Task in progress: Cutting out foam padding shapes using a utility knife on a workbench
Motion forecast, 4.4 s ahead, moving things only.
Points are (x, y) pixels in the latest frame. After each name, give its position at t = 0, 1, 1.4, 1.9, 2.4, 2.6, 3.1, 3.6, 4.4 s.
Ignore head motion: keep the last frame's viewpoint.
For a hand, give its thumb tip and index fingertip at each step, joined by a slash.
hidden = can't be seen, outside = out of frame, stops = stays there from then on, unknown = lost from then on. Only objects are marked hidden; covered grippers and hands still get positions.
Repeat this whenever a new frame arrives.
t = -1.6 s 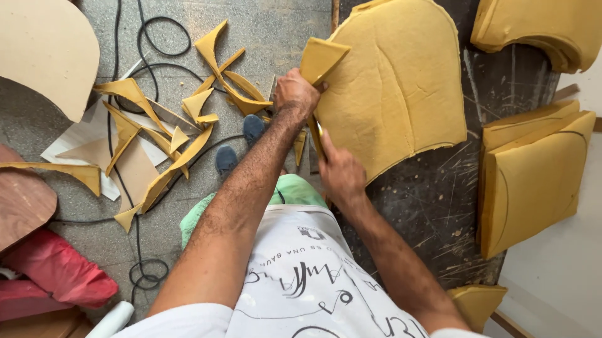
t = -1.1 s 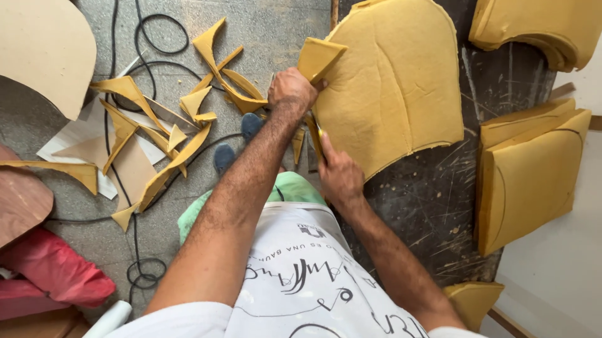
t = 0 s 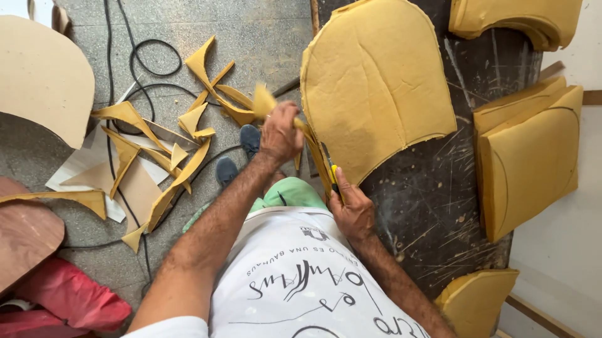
yellow utility knife: (333, 172) (317, 147) (329, 171) (325, 168) (329, 178) (334, 187) (351, 213) (325, 173) (325, 183)
rounded yellow foam pad: (376, 89) (375, 85) (378, 89) (380, 98) (382, 105) (385, 99) (384, 100) (386, 100) (382, 103)
foam offcut strip with triangular end: (268, 105) (252, 138) (245, 146) (241, 143) (239, 141) (242, 135) (314, 179) (251, 148) (248, 154)
left hand: (295, 124)/(298, 114) (307, 132)/(318, 111) (306, 142)/(318, 109) (304, 149)/(316, 108) (301, 153)/(316, 109) (312, 146)/(318, 101) (314, 158)/(322, 126) (314, 162)/(324, 125) (312, 172)/(320, 124)
right hand: (334, 193)/(336, 170) (323, 170)/(319, 146) (334, 194)/(330, 171) (327, 194)/(327, 168) (331, 202)/(328, 193) (338, 204)/(339, 186) (346, 228)/(356, 208) (328, 191)/(326, 170) (328, 205)/(327, 182)

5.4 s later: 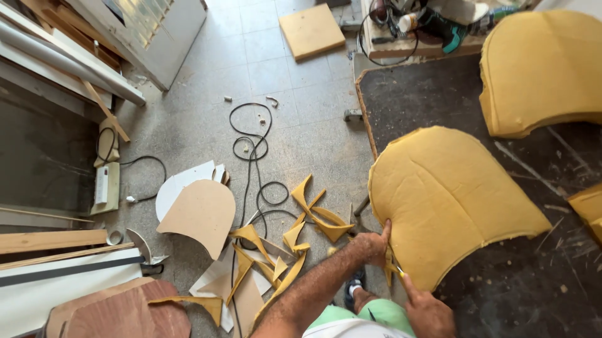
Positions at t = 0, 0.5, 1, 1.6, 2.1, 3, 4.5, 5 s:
yellow utility knife: (401, 273) (425, 312) (423, 294) (405, 273) (413, 287) outside outside outside
rounded yellow foam pad: (447, 202) (445, 197) (441, 199) (440, 201) (439, 200) (437, 200) (533, 108) (533, 108)
foam offcut strip with triangular end: (335, 251) (345, 246) (398, 267) (331, 259) (353, 254) (336, 243) hidden (353, 209)
square yellow foam sheet with traced outline: (593, 214) (593, 214) (593, 214) (593, 214) (593, 214) (593, 214) outside (541, 235)
left hand: (387, 262)/(388, 219) (385, 270)/(389, 227) (400, 263)/(395, 225) (396, 268)/(395, 225) (397, 269)/(394, 224) (374, 266)/(389, 223) (437, 259)/(434, 256) (444, 237)/(434, 237)
right hand: (405, 302)/(405, 276) (426, 331)/(425, 303) (423, 313)/(424, 286) (416, 300)/(408, 274) (419, 314)/(413, 286) outside/(434, 336) outside (491, 336)/(478, 336)

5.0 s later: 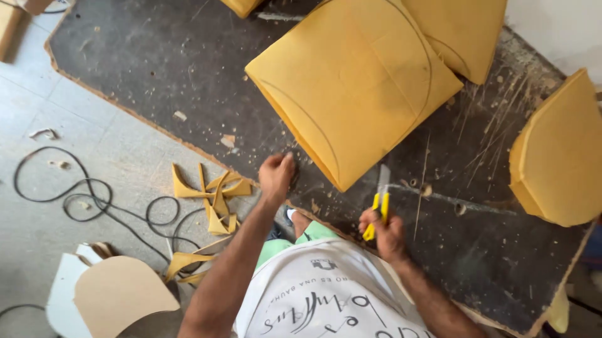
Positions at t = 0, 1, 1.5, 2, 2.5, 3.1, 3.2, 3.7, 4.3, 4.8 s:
yellow utility knife: (379, 203) (287, 146) (287, 142) (277, 144) (306, 159) (342, 193) (345, 197) (357, 235) (279, 148) (275, 143)
square yellow foam sheet with traced outline: (350, 86) (350, 116) (351, 114) (349, 116) (349, 123) (361, 137) (364, 139) (359, 149) (351, 125) (348, 120)
left hand: (293, 155)/(289, 158) (279, 159)/(260, 130) (284, 149)/(276, 119) (284, 152)/(274, 120) (284, 152)/(274, 119) (284, 151)/(276, 132) (285, 150)/(272, 134) (285, 151)/(268, 137) (282, 157)/(273, 121) (283, 156)/(274, 121)
right hand: (368, 211)/(362, 215) (307, 160)/(287, 145) (295, 151)/(271, 139) (300, 158)/(279, 142) (327, 176)/(309, 158) (356, 213)/(343, 192) (358, 217)/(347, 198) (361, 257)/(360, 233) (301, 160)/(282, 146) (298, 157)/(277, 141)

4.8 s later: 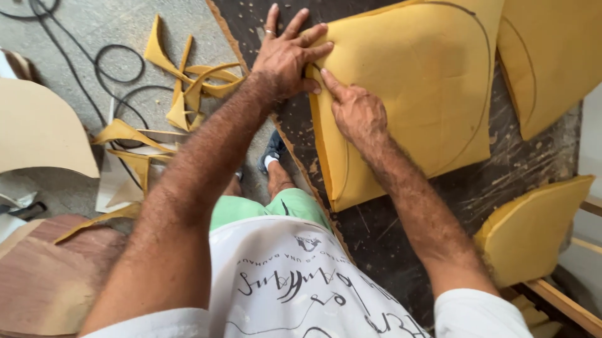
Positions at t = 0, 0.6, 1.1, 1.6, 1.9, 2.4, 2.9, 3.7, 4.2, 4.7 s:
yellow utility knife: (320, 71) (348, 148) (335, 220) (324, 84) (319, 71) (335, 107) (334, 241) (344, 121) (346, 118) (396, 232)
square yellow foam sheet with traced outline: (409, 96) (411, 113) (404, 122) (406, 101) (407, 91) (406, 103) (403, 124) (395, 135) (398, 132) (403, 139)
crescent-shaped foam offcut: hidden hidden hidden hidden hidden hidden hidden (304, 176) (158, 170) (161, 153)
left hand: (317, 92)/(332, 43) (323, 92)/(336, 41) (322, 90)/(334, 41) (316, 92)/(334, 42) (316, 90)/(331, 43) (316, 92)/(330, 43) (319, 89)/(332, 49) (310, 161)/(303, 156) (168, 165)/(137, 173) (315, 140)/(299, 118)
right hand: (335, 103)/(323, 70) (352, 171)/(353, 149) (333, 244)/(338, 222) (339, 114)/(330, 84) (331, 101)/(317, 70) (348, 135)/(339, 107) (333, 240)/(336, 217) (340, 108)/(353, 85) (341, 107)/(356, 83) (391, 219)/(400, 224)

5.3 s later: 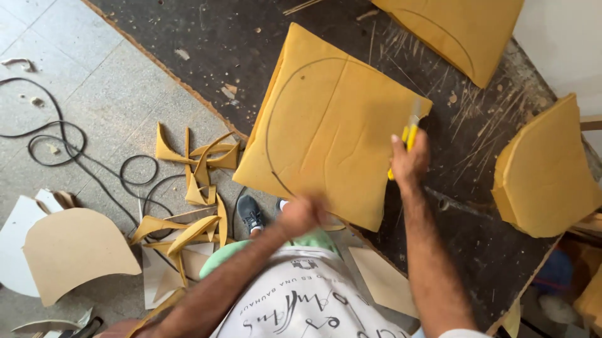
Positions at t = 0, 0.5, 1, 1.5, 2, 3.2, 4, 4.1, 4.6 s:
yellow utility knife: (407, 139) (380, 99) (330, 136) (281, 174) (255, 188) (248, 192) (251, 196) (252, 195) (244, 196)
square yellow foam sheet with traced outline: (329, 127) (321, 117) (324, 135) (307, 144) (304, 142) (299, 146) (298, 143) stops
left hand: (306, 198)/(300, 196) (297, 213)/(297, 219) (283, 189)/(280, 186) (264, 170)/(264, 173) (258, 171)/(264, 171) (254, 175)/(260, 175) (260, 183)/(263, 182) (262, 182)/(264, 182) (264, 178)/(269, 179)
right hand: (396, 140)/(409, 135) (368, 113)/(381, 100) (327, 150)/(334, 136) (286, 192)/(279, 164) (273, 201)/(245, 181) (262, 205)/(250, 186) (259, 212)/(246, 190) stops

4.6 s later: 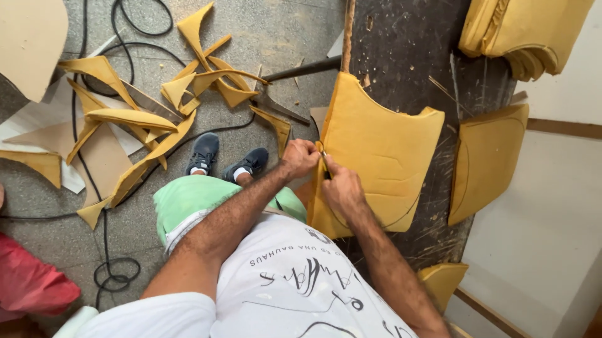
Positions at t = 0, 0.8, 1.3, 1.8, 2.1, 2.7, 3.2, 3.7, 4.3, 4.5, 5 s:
yellow utility knife: (325, 160) (325, 171) (341, 178) (337, 177) (332, 176) (325, 160) (326, 173) (347, 170) (331, 178) (328, 178) (323, 166)
square yellow foam sheet with traced outline: (378, 160) (381, 158) (386, 158) (384, 156) (382, 155) (382, 153) (384, 153) (385, 151) (384, 151) (383, 150) (380, 148)
left hand: (320, 155)/(320, 159) (315, 154)/(314, 157) (331, 162)/(323, 160) (325, 155)/(322, 154) (320, 154)/(321, 155) (316, 152)/(317, 155) (314, 154)/(316, 157) (330, 161)/(321, 157) (323, 158)/(318, 163) (320, 156)/(318, 161) (316, 155)/(315, 158)
right hand: (330, 181)/(326, 159) (331, 201)/(329, 176) (345, 201)/(345, 170) (340, 197)/(339, 167) (335, 198)/(334, 169) (328, 186)/(327, 161) (329, 198)/(328, 173) (346, 196)/(348, 162) (334, 199)/(332, 170) (332, 201)/(332, 172) (327, 190)/(324, 164)

